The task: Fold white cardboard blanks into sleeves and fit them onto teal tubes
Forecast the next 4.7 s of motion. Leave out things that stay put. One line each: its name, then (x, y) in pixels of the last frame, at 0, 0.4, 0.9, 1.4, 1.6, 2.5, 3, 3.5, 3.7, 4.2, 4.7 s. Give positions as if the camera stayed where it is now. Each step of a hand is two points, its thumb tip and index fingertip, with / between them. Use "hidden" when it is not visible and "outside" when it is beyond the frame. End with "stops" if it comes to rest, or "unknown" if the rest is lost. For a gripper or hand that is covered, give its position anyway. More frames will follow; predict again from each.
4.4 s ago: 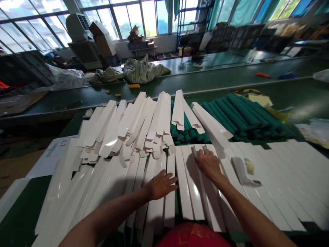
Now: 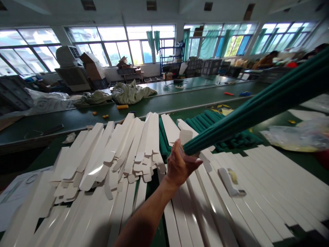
white cardboard sleeve: (187, 155) (193, 160) (183, 154) (185, 153) (183, 155) (185, 152) (183, 152) (184, 155) (182, 155) (188, 160) (189, 161)
bundle of teal tubes: hidden hidden (181, 149) (185, 142) (183, 144) hidden hidden hidden hidden hidden hidden
left hand: (203, 162)/(177, 140) (200, 162)/(179, 141) (196, 159)/(175, 139) (175, 146)/(173, 133) (174, 142)/(170, 132) (186, 148)/(183, 134) (184, 145)/(188, 138) (183, 151)/(188, 140) stops

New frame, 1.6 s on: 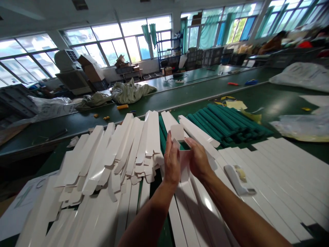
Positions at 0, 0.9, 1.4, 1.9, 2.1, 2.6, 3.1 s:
white cardboard sleeve: (184, 158) (186, 154) (183, 154) (184, 158) (182, 157) (189, 163) (190, 164)
left hand: (173, 144)/(169, 132) (186, 150)/(183, 135) (184, 147)/(188, 139) (183, 153)/(188, 140) stops
right hand: (187, 139)/(182, 144) (190, 148)/(184, 136) (177, 154)/(182, 140) (176, 153)/(178, 139) (180, 161)/(181, 143) (247, 185)/(248, 187) (250, 188)/(255, 193)

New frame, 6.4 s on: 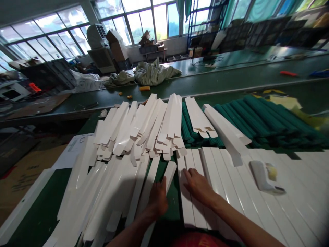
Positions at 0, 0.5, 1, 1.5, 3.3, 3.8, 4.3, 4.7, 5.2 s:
white cardboard sleeve: (192, 180) (196, 187) (196, 187) (196, 187) hidden hidden hidden hidden hidden
white cardboard sleeve: (166, 182) (194, 144) (184, 143) (177, 138) (221, 148) (217, 135) (222, 142) (221, 139) (218, 138)
flat white cardboard blank: (195, 115) (195, 115) (195, 115) (198, 112) (203, 106) stops
left hand: (164, 200)/(166, 178) (170, 147)/(177, 153) (197, 139)/(186, 135) (187, 142)/(182, 140) (221, 151)/(197, 126) (222, 149)/(199, 127) (214, 148)/(209, 129) (206, 132)/(202, 121) (209, 135)/(211, 120)
right hand: (188, 181)/(183, 171) (186, 168)/(187, 163) (190, 169)/(188, 158) (201, 129)/(203, 123) unknown

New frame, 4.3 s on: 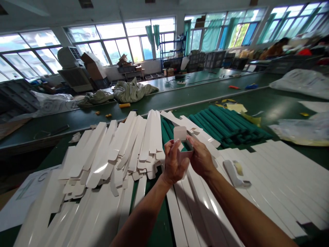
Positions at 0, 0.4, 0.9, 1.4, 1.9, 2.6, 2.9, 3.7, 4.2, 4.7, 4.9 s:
white cardboard sleeve: (184, 155) (180, 154) (180, 154) (178, 156) (178, 158) (180, 157) (179, 157) (175, 154) (176, 157) stops
left hand: (186, 158)/(180, 142) (177, 146)/(173, 136) (180, 148)/(179, 134) (178, 143)/(180, 135) (177, 149)/(185, 137) (178, 148)/(187, 139) (178, 149)/(186, 140) (172, 146)/(176, 138) (174, 145)/(180, 140) (168, 147)/(180, 143) (172, 143)/(177, 144)

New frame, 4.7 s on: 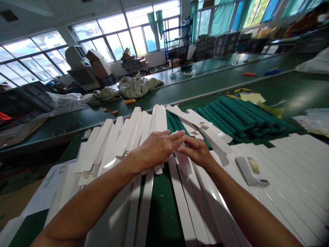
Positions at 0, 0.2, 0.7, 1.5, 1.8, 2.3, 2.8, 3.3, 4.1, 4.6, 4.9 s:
white cardboard sleeve: (183, 156) (183, 155) (184, 157) (187, 158) (186, 158) (189, 156) (196, 155) (195, 152) (199, 153) (194, 153) (190, 156)
left hand: (173, 145)/(187, 140) (178, 141)/(184, 141) (173, 139)/(173, 147) (179, 141)/(182, 141) (179, 144)/(188, 137) (185, 141)/(191, 135) (190, 138)/(198, 132) (191, 138)/(192, 125) (192, 136)/(194, 130) stops
right hand: (176, 149)/(174, 136) (175, 148)/(173, 132) (172, 150)/(170, 132) (175, 145)/(172, 131) (177, 145)/(175, 131) (183, 144)/(181, 128) (185, 143)/(180, 133) (260, 171)/(269, 171) (267, 181)/(272, 186) (257, 181)/(263, 186) (249, 184)/(255, 188)

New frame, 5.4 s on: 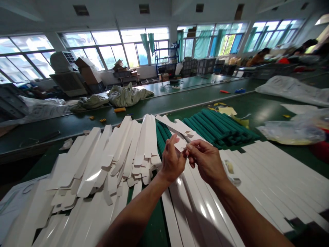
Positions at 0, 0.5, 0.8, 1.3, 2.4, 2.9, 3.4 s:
white cardboard sleeve: (179, 155) (179, 158) (176, 169) (158, 198) (160, 228) stops
white cardboard sleeve: (136, 219) (136, 219) (136, 219) (136, 219) outside (126, 186) (153, 178)
left hand: (183, 151)/(176, 135) (182, 154)/(186, 141) (181, 159)/(185, 143) (166, 166)/(153, 148) outside/(134, 226) (117, 202)/(101, 200) (158, 165)/(141, 157)
right hand: (187, 145)/(189, 149) (183, 147)/(190, 152) (182, 148)/(188, 152) (159, 201)/(163, 194) (142, 218)/(133, 214) (153, 196)/(149, 186) (167, 195)/(169, 184)

